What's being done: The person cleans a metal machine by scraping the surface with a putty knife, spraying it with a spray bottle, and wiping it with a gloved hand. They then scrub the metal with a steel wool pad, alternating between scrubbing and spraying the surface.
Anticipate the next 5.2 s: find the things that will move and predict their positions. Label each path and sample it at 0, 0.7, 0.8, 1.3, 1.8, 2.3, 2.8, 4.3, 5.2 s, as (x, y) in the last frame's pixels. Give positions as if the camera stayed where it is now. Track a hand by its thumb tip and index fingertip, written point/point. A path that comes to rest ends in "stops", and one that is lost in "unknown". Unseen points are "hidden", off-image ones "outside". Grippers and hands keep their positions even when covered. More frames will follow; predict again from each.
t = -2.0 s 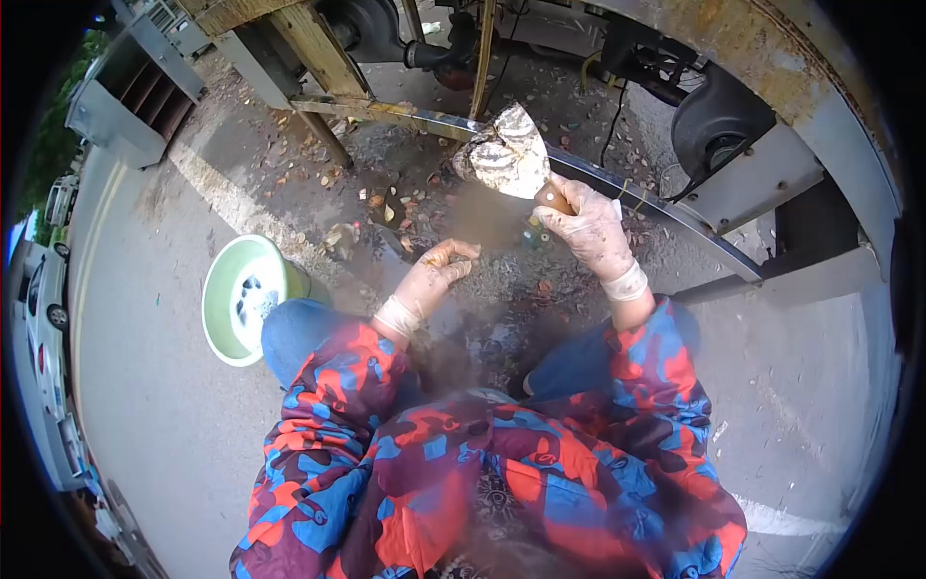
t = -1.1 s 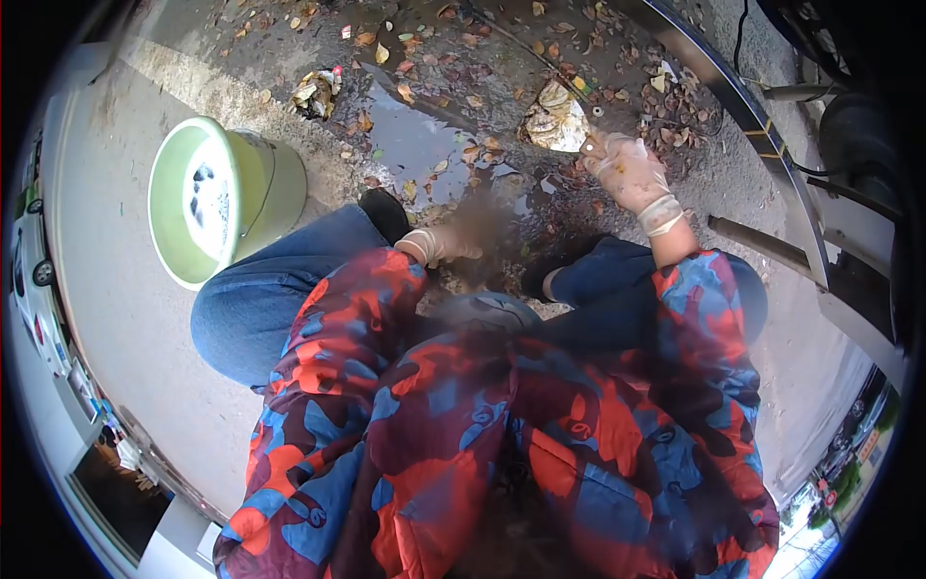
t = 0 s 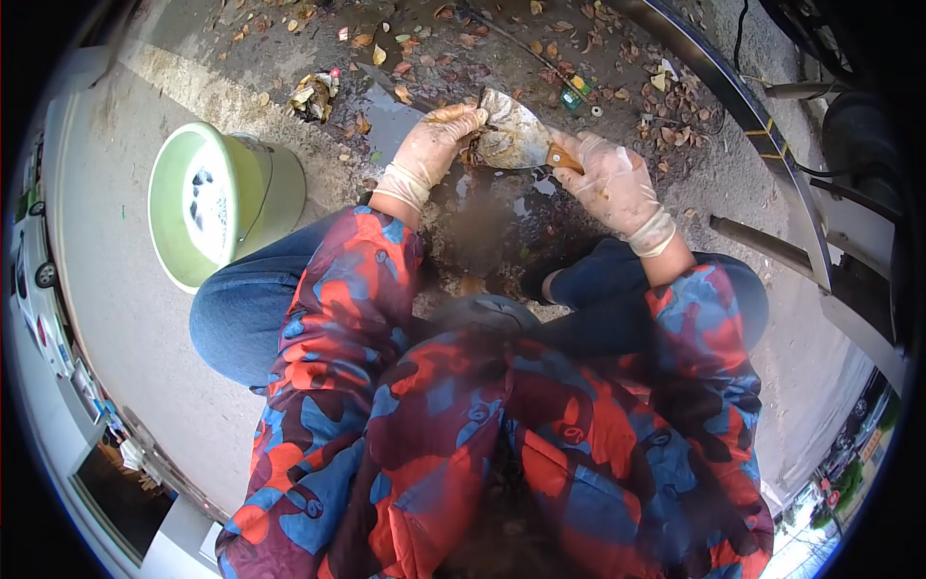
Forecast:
putty knife with wooden handle: (530, 142) (542, 123) (542, 121) (561, 107) (546, 115) (540, 110) (539, 80) hidden hidden
left hand: (481, 126)/(485, 116) (479, 140)/(483, 138) (481, 141)/(485, 139) (386, 99)/(380, 99) (321, 78)/(317, 70) (327, 102)/(299, 91) (375, 109)/(346, 93) unknown
right hand: (564, 173)/(556, 139) (581, 160)/(574, 119) (581, 158)/(575, 117) (590, 144)/(593, 109) (573, 145)/(569, 108) (570, 140)/(562, 104) (571, 136)/(571, 76) (755, 212)/(778, 159) (771, 206)/(786, 159)

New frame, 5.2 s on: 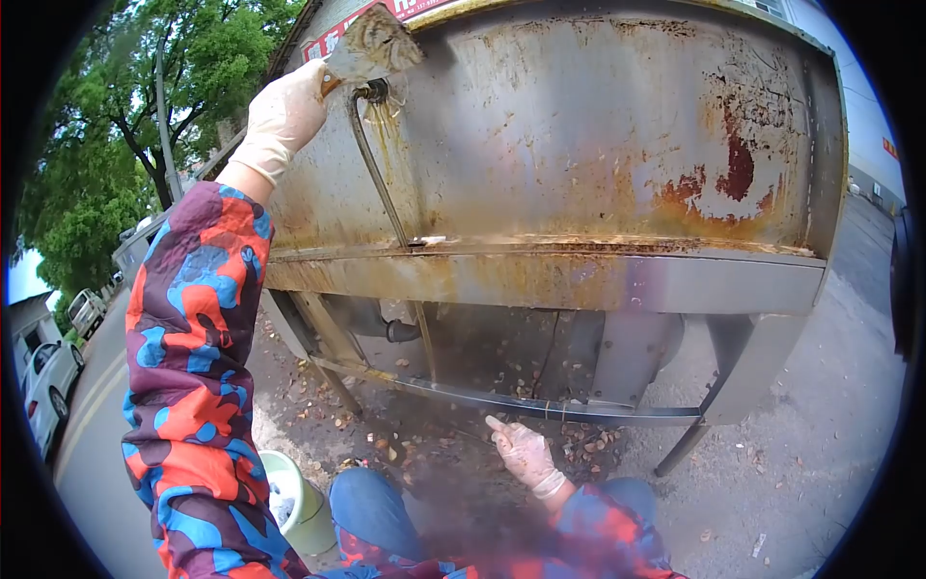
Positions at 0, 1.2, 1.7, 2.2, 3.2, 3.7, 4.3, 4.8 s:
putty knife with wooden handle: (353, 61) (337, 69) (348, 61) (325, 64) (345, 53) (330, 59) (366, 42) (362, 43)
left hand: (323, 88)/(322, 73) (307, 94)/(303, 85) (314, 85)/(309, 77) (306, 86)/(301, 79) (310, 76)/(310, 67) (301, 82)/(301, 73) (328, 68)/(326, 59) (327, 64)/(327, 56)
right hand: (497, 438)/(491, 420) (504, 432)/(496, 414) (509, 429)/(502, 413) (517, 429)/(510, 413) (519, 425)/(513, 408) (522, 423)/(515, 406) (524, 423)/(516, 404) (533, 421)/(527, 404)

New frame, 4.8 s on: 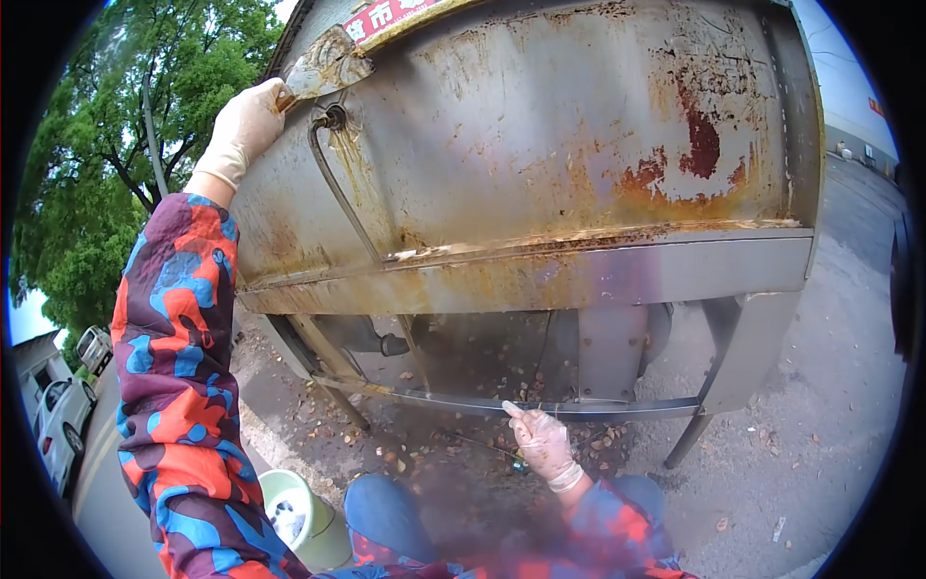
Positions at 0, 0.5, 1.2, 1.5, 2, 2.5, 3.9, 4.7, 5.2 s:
putty knife with wooden handle: (313, 77) (320, 73) (357, 47) (387, 31) (388, 30) (398, 31) (411, 10) outside outside
left hand: (283, 101)/(282, 94) (287, 98)/(291, 89) (313, 79)/(313, 72) (340, 62)/(339, 54) (344, 60)/(346, 52) (351, 56)/(351, 50) (371, 25)/(362, 20) outside outside
right hand: (518, 423)/(511, 407) (525, 420)/(518, 402) (529, 418)/(522, 401) (529, 418)/(522, 400) (537, 415)/(529, 397) (539, 414)/(532, 397) (561, 409)/(555, 392) stops

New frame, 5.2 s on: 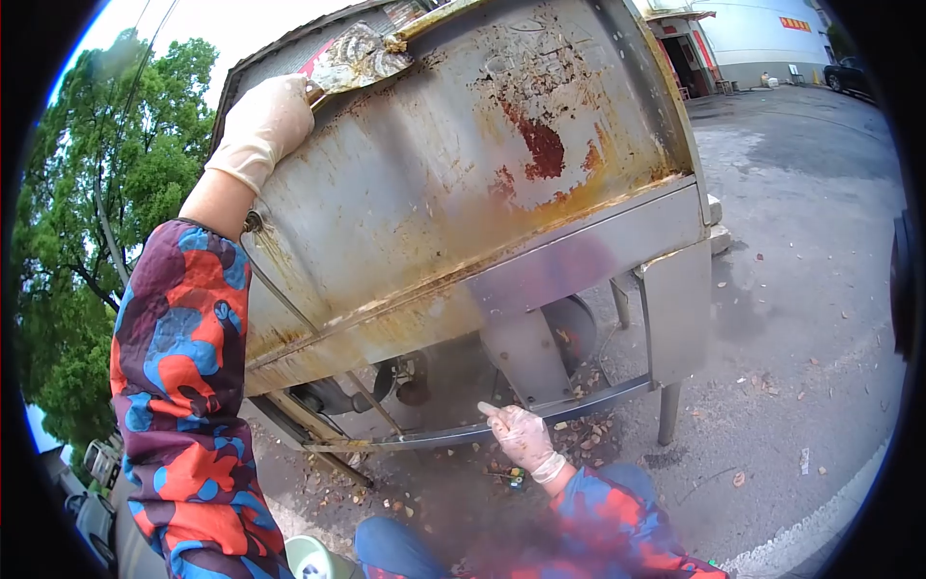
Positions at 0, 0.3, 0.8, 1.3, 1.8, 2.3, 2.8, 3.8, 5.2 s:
putty knife with wooden handle: (339, 71) (348, 63) (344, 68) (372, 56) (382, 39) (499, 145) (597, 324) (575, 192) (644, 145)
left hand: (303, 97)/(305, 93) (307, 89)/(308, 86) (303, 92)/(304, 90) (328, 84)/(330, 80) (341, 68)/(341, 66) (466, 190)/(448, 179) (574, 375)/(557, 330) (431, 506)/(432, 506) (441, 508)/(438, 505)
right hand: (492, 420)/(484, 407) (496, 420)/(488, 408) (495, 421)/(486, 408) (497, 419)/(491, 408) (500, 419)/(492, 406) (510, 416)/(514, 379) (560, 347)/(552, 310) (609, 215)/(576, 171) (643, 144)/(668, 136)

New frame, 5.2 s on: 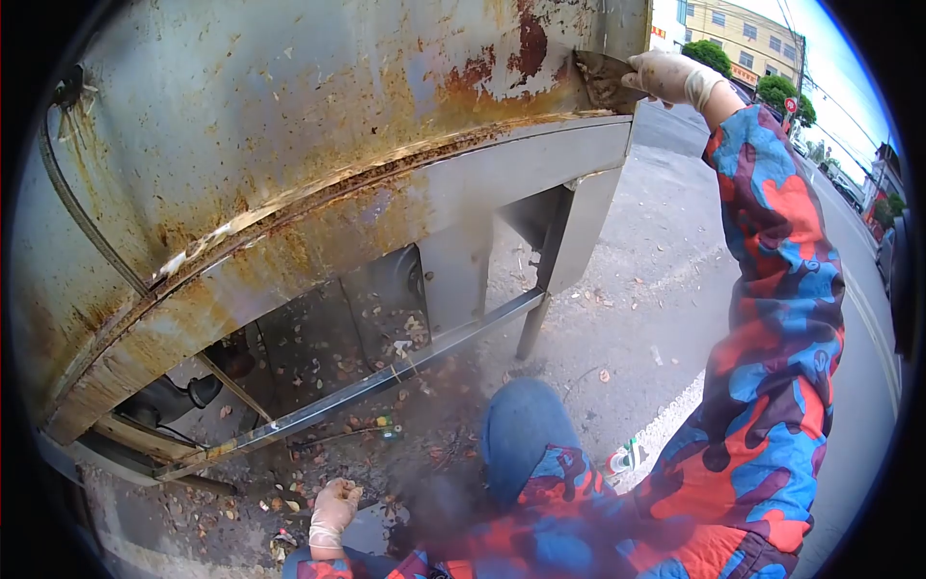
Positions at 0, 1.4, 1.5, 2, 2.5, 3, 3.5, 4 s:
putty knife with wooden handle: (613, 81) (578, 87) (595, 77) (587, 79) (556, 84) (561, 69) (495, 56) (393, 67)
right hand: (620, 81)/(635, 83) (575, 80)/(606, 81) (587, 73)/(618, 77) (564, 78)/(603, 71) (537, 66)/(577, 65) (533, 45)/(574, 54) (450, 36)/(496, 30) (343, 61)/(388, 38)

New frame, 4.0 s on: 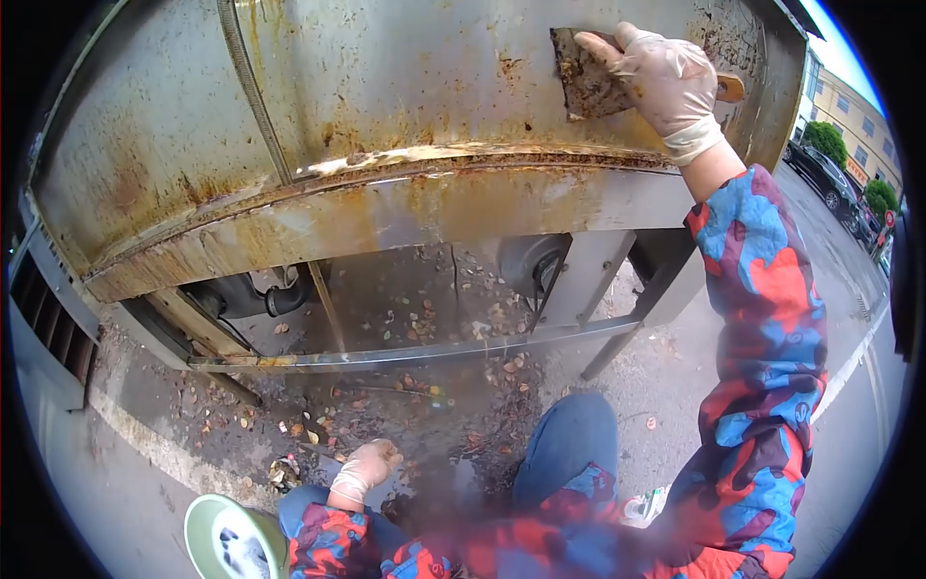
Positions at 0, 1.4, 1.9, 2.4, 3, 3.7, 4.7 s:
putty knife with wooden handle: (608, 75) (356, 107) (380, 92) (387, 96) (398, 98) (301, 363) (280, 454)
left hand: (399, 457)/(391, 453) (387, 464)/(381, 460) (383, 466)/(376, 463) (385, 469)/(377, 464) (375, 469)/(367, 465) (248, 419)/(267, 402) (258, 471)/(268, 471)
right hand: (569, 52)/(605, 47) (317, 97)/(335, 95) (348, 106)/(359, 100) (332, 133)/(370, 102) (334, 125)/(378, 95) (244, 347)/(284, 323) (239, 441)/(263, 435)

